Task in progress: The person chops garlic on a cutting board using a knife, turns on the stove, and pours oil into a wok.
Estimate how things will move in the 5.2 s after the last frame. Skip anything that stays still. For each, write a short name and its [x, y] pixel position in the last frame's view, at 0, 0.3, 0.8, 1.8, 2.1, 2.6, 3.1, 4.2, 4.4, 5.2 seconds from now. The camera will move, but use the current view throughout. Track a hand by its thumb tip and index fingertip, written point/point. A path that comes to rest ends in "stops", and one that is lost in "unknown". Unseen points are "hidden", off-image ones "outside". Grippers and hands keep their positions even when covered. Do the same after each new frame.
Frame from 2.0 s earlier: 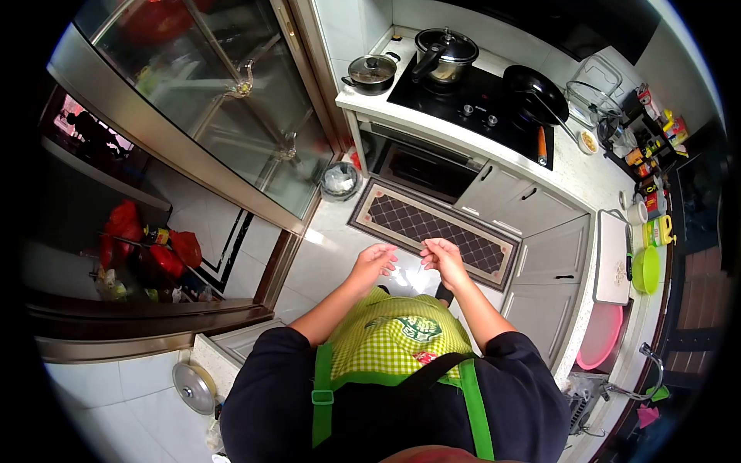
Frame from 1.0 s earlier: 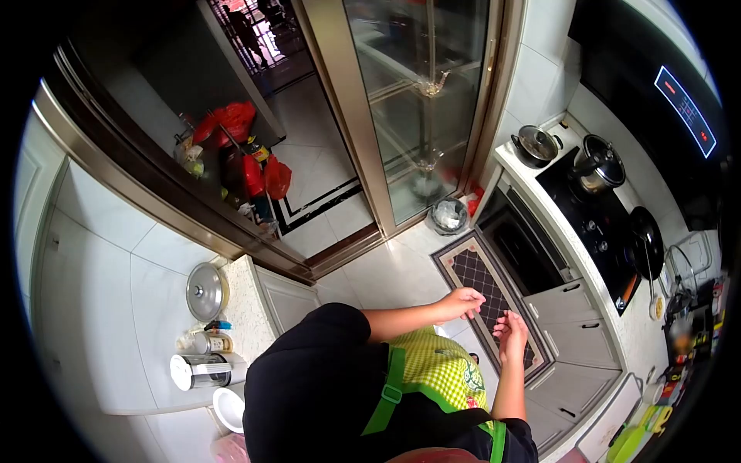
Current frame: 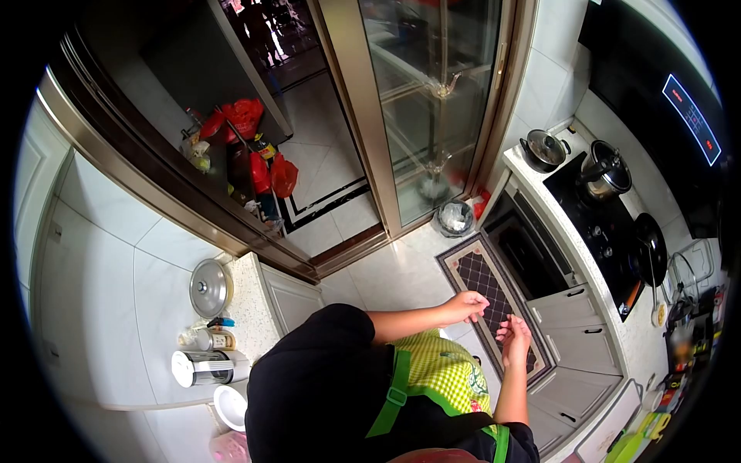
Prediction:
left hand: [485, 305]/[488, 306] [484, 307]/[487, 306] [482, 301]/[484, 300] [505, 265]/[505, 263] [515, 263]/[513, 261] [540, 266]/[539, 266] [564, 310]/[563, 312] [675, 333]/[673, 333] [676, 332]/[674, 332] [669, 329]/[668, 329]
right hand: [515, 318]/[509, 317] [515, 320]/[509, 318] [518, 319]/[513, 321] [595, 234]/[596, 227] [590, 227]/[589, 232] [556, 251]/[548, 265] [583, 364]/[575, 370] unknown

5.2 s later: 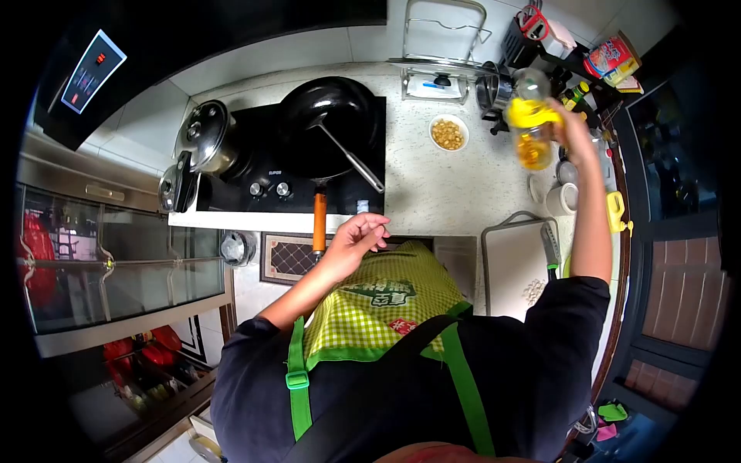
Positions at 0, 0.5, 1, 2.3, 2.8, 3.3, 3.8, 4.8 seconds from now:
oil dispenser with yellow lid: [533, 130] [385, 135] [348, 98] [365, 101] [426, 88] [609, 59] [588, 53] [580, 56]
left hand: [381, 230]/[388, 223] [312, 248]/[320, 239] [284, 264]/[288, 254] [316, 255]/[322, 245] [350, 240]/[356, 231] [373, 224]/[379, 217] [373, 221]/[376, 217] [328, 230]/[332, 241]
right hand: [554, 102]/[547, 113] [363, 99]/[391, 104] [324, 81]/[340, 73] [369, 58]/[377, 79] [454, 52]/[452, 70] [634, 59]/[617, 59] [604, 53]/[593, 49] [368, 182]/[384, 189]

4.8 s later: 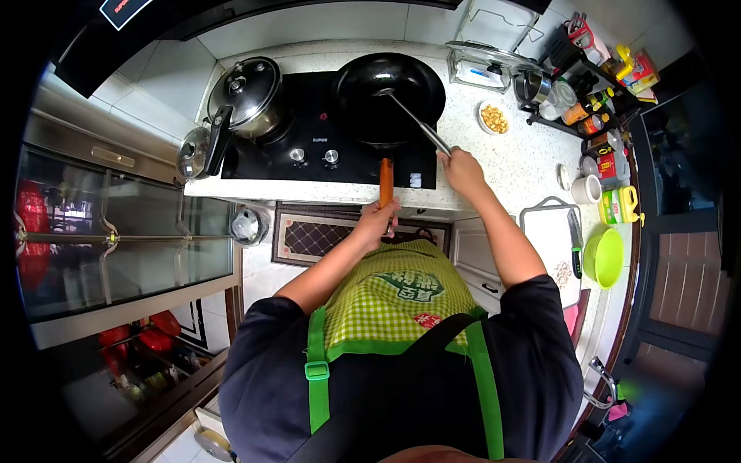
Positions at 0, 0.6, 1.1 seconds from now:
long metal spatula: [416, 120] [433, 119] [424, 127]

